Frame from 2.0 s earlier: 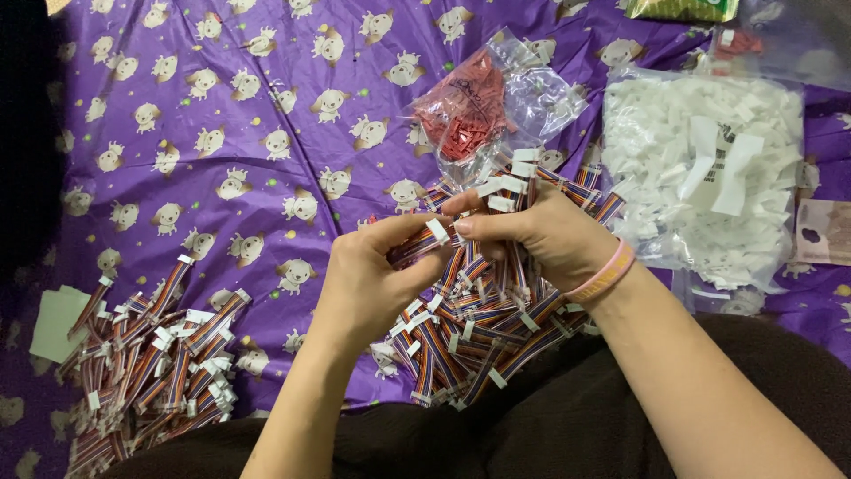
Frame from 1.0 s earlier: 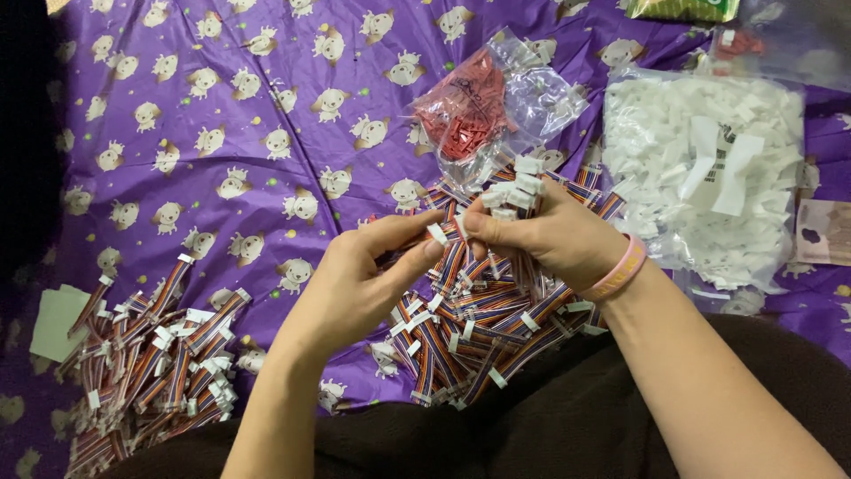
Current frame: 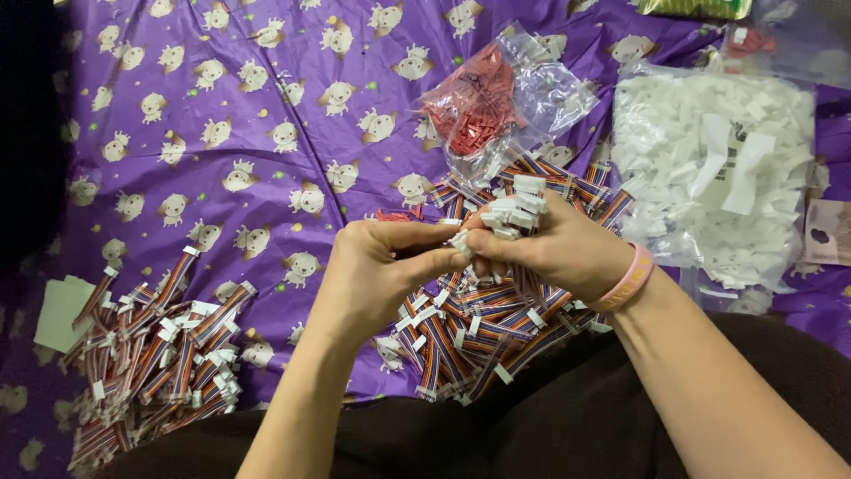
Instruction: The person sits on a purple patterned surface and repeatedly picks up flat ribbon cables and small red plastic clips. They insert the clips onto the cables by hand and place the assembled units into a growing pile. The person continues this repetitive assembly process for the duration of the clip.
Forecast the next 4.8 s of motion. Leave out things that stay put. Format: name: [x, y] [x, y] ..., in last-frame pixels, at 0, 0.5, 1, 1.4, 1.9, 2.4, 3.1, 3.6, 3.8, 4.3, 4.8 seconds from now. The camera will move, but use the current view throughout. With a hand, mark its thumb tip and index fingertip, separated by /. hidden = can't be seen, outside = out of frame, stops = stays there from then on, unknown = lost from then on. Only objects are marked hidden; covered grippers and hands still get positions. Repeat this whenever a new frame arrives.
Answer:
bunch of striped ribbon cables: [521, 234] [563, 191] [589, 180] [616, 174] [596, 183] [573, 199] [565, 196] [498, 226] [507, 224] [517, 226] [518, 225]
striped ribbon cable with white connectors: [433, 251] [521, 212] hidden hidden hidden hidden hidden hidden hidden hidden hidden
striped ribbon cable with white connectors: hidden hidden hidden [479, 266] [447, 260] [457, 254] [371, 274] [383, 223] [409, 229] [414, 240] [424, 240]
left hand: [473, 258]/[465, 228] [473, 269]/[470, 271] [474, 266]/[460, 259] [493, 265]/[497, 268] [462, 266]/[456, 246] [458, 247]/[472, 234] [375, 285]/[385, 272] [425, 231]/[428, 215] [451, 239]/[454, 214] [432, 252]/[440, 233] [450, 258]/[452, 227]
right hand: [465, 242]/[465, 259] [540, 151]/[533, 166] [536, 145]/[547, 149] [569, 131]/[564, 135] [540, 143]/[550, 146] [516, 191]/[521, 195] [504, 198]/[506, 182] [451, 245]/[452, 231] [451, 231]/[455, 221] [453, 230]/[457, 219] [455, 233]/[459, 226]

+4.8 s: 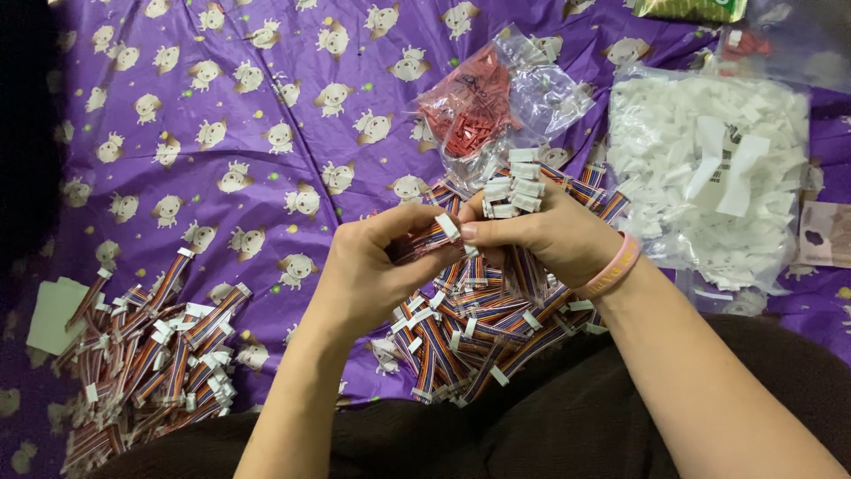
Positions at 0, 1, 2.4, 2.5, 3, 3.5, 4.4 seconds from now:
bunch of striped ribbon cables: [519, 226] [526, 224] [514, 233] [512, 233] [493, 235] [476, 237] [197, 301]
striped ribbon cable with white connectors: [425, 241] [424, 240] [426, 248] [425, 248] [417, 217] [398, 220] hidden
left hand: [451, 259]/[454, 228] [443, 243]/[452, 212] [452, 245]/[453, 222] [454, 243]/[455, 220] [434, 206]/[439, 182] [456, 230]/[443, 212] [227, 332]/[202, 338]
right hand: [457, 234]/[460, 227] [464, 223]/[469, 220] [452, 231]/[457, 231] [452, 232]/[459, 233] [456, 198]/[439, 208] [443, 189]/[432, 211] [458, 298]/[454, 278]

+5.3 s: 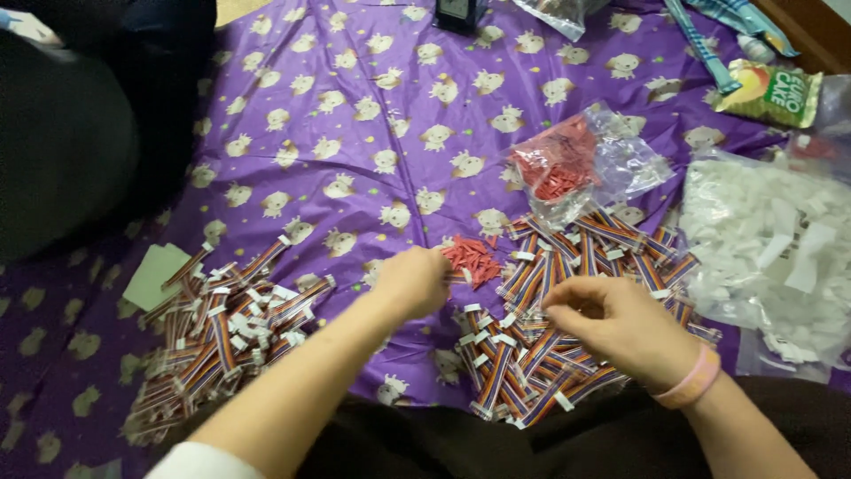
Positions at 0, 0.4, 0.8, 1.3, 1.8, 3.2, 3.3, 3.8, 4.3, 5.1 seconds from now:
striped ribbon cable with white connectors: [449, 275] [454, 273] [527, 303] [504, 286] [505, 303] [509, 302] [511, 305] [666, 230] [634, 246] [583, 271]
striped ribbon cable with white connectors: hidden hidden hidden hidden hidden hidden hidden [459, 251] [447, 268] [511, 260]
left hand: [444, 293]/[446, 284] [451, 287]/[449, 276] [508, 302]/[512, 301] [536, 300]/[517, 299] [509, 310]/[532, 274] [534, 310]/[532, 292] [534, 313]/[536, 294] [483, 269]/[469, 258] [452, 282]/[446, 270] [544, 266]/[544, 275]
right hand: [552, 312]/[539, 307] [543, 290]/[532, 286] [529, 284]/[530, 296] [537, 288]/[522, 295] [535, 292]/[527, 312] [534, 303]/[527, 326] [536, 309]/[520, 315] [648, 216]/[659, 226] [608, 250]/[609, 234] [545, 284]/[536, 285]

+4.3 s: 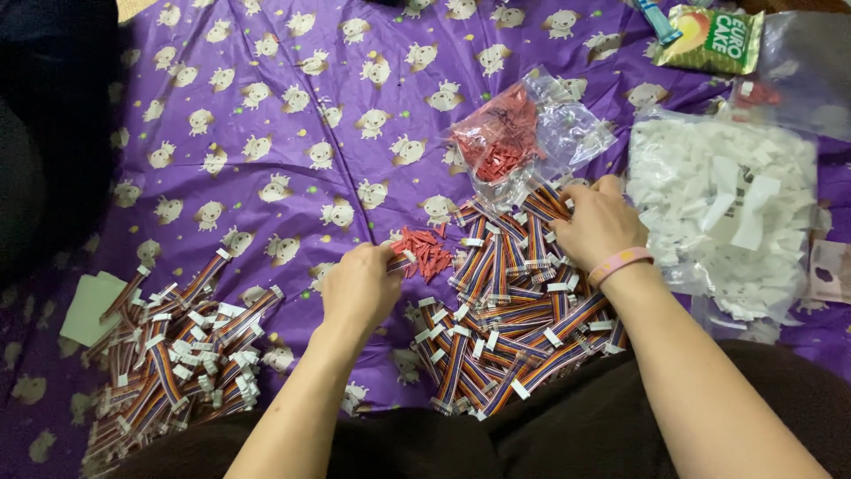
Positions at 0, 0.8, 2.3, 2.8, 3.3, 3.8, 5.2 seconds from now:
striped ribbon cable with white connectors: [577, 223] [526, 257] [525, 254] [531, 246] [529, 255] [531, 258] [624, 198]
striped ribbon cable with white connectors: [395, 263] [447, 257] [461, 280] [443, 278] [449, 278] [443, 274] hidden
left hand: [400, 278]/[395, 265] [481, 260]/[483, 269] [461, 282]/[475, 264] [457, 288]/[467, 255] [463, 281]/[478, 242] [467, 270]/[470, 246] [386, 281]/[387, 268]
right hand: [559, 224]/[559, 206] [488, 276]/[481, 278] [475, 257]/[473, 270] [476, 262]/[468, 252] [479, 256]/[473, 273] [485, 257]/[470, 267] [557, 197]/[587, 207]

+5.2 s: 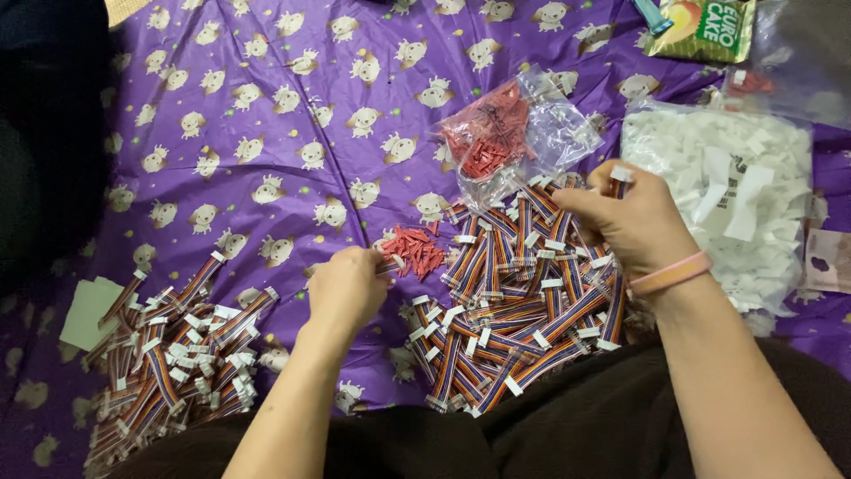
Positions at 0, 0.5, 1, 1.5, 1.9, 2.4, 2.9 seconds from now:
striped ribbon cable with white connectors: [617, 193] [611, 189] [605, 186] [551, 230] [516, 253] [528, 243] [533, 240]
striped ribbon cable with white connectors: [383, 267] [390, 268] [375, 249] [404, 240] [436, 264] [443, 267] [431, 265]
striped ribbon cable with white connectors: hidden hidden [559, 191] [486, 204] [442, 237] hidden hidden
left hand: [381, 281]/[383, 268] [385, 282]/[382, 271] [392, 268]/[386, 262] [429, 248]/[432, 273] [461, 277]/[460, 310] [470, 278]/[468, 238] [452, 273]/[459, 238]
right hand: [550, 194]/[581, 202] [540, 239]/[579, 254] [564, 194]/[579, 182] [500, 237]/[494, 230] [463, 266]/[455, 258] [475, 255]/[466, 255] [472, 263]/[469, 232]

